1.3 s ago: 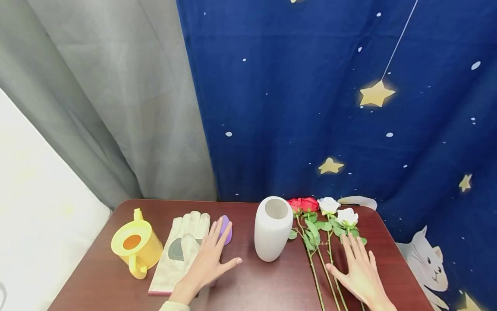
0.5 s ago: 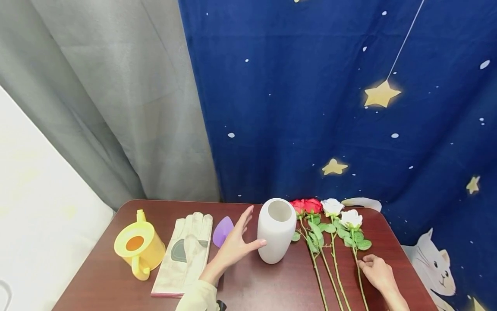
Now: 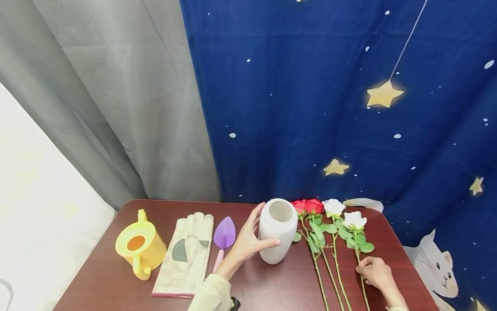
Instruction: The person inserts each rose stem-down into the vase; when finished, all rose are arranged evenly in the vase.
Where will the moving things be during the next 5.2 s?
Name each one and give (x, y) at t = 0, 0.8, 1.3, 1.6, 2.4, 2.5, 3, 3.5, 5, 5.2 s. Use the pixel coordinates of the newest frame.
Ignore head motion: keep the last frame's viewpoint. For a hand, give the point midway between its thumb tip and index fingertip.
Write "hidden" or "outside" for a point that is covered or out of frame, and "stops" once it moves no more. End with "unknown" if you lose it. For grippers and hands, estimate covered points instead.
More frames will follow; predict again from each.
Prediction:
white rose: (357, 251) (367, 243) (371, 231) (369, 218) (385, 202) (386, 203) (381, 205) (372, 196) (326, 171) (313, 167)
right hand: (356, 271) (359, 255) (361, 241) (359, 229) (370, 201) (372, 200) (365, 200) (353, 195) (312, 181) (300, 182)

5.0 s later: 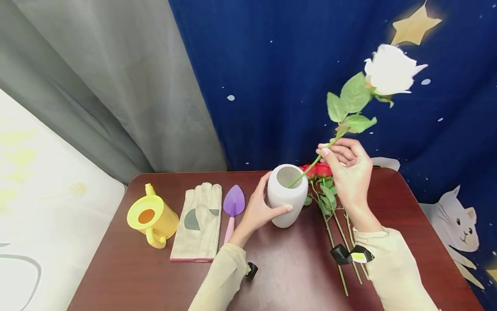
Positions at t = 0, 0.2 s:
white rose: (342, 134) (325, 131)
right hand: (323, 148) (309, 149)

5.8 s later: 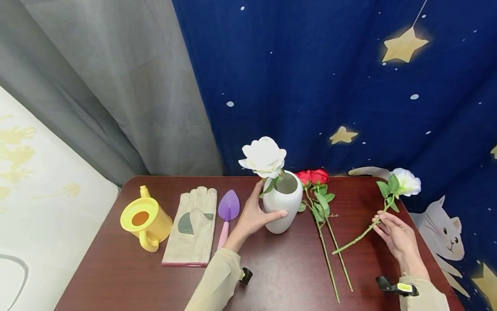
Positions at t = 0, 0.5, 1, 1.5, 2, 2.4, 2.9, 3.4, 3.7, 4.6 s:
bluish-white rose: (384, 210) (397, 212) (391, 197) (390, 178) (389, 152) (372, 144) (324, 142) (291, 144) (284, 150) (290, 155)
right hand: (376, 215) (388, 211) (381, 198) (377, 180) (366, 160) (344, 157) (307, 162) (289, 176) (284, 182) (321, 177)

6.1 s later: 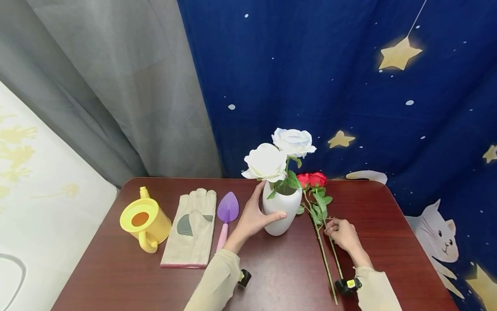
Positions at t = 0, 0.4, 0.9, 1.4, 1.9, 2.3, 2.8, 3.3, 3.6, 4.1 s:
red rose: (323, 213) (330, 213) (343, 212) (366, 210) (373, 206) (387, 196) (387, 182) (381, 167) (381, 163) (371, 156)
right hand: (323, 231) (328, 226) (337, 228) (354, 217) (364, 210) (371, 199) (365, 182) (355, 169) (351, 167) (333, 166)

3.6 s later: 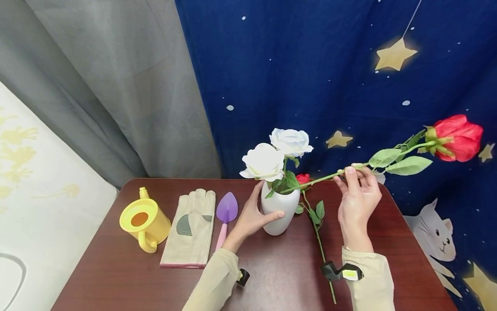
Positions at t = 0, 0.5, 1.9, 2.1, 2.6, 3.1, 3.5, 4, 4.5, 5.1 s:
red rose: (377, 162) (367, 155) (331, 151) (332, 151) (334, 155) (330, 153) (319, 154) (310, 177) (305, 180) (305, 180)
right hand: (347, 167) (330, 165) (305, 177) (311, 173) (311, 169) (308, 170) (297, 172) (301, 190) (321, 208) (326, 229)

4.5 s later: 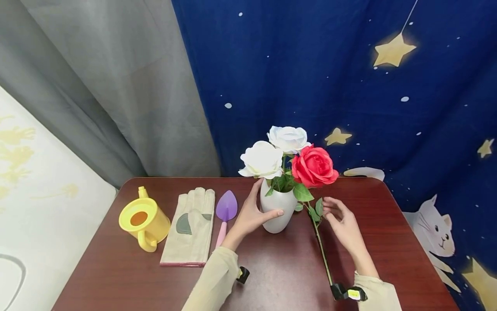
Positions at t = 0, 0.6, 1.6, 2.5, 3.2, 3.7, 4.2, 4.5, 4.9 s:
red rose: (313, 216) (313, 216) (323, 214) (331, 217) (356, 212) (402, 208) (416, 202) (410, 199) (396, 194)
right hand: (321, 206) (325, 226) (317, 229) (321, 222) (339, 216) (382, 203) (399, 194) (380, 190) (367, 185)

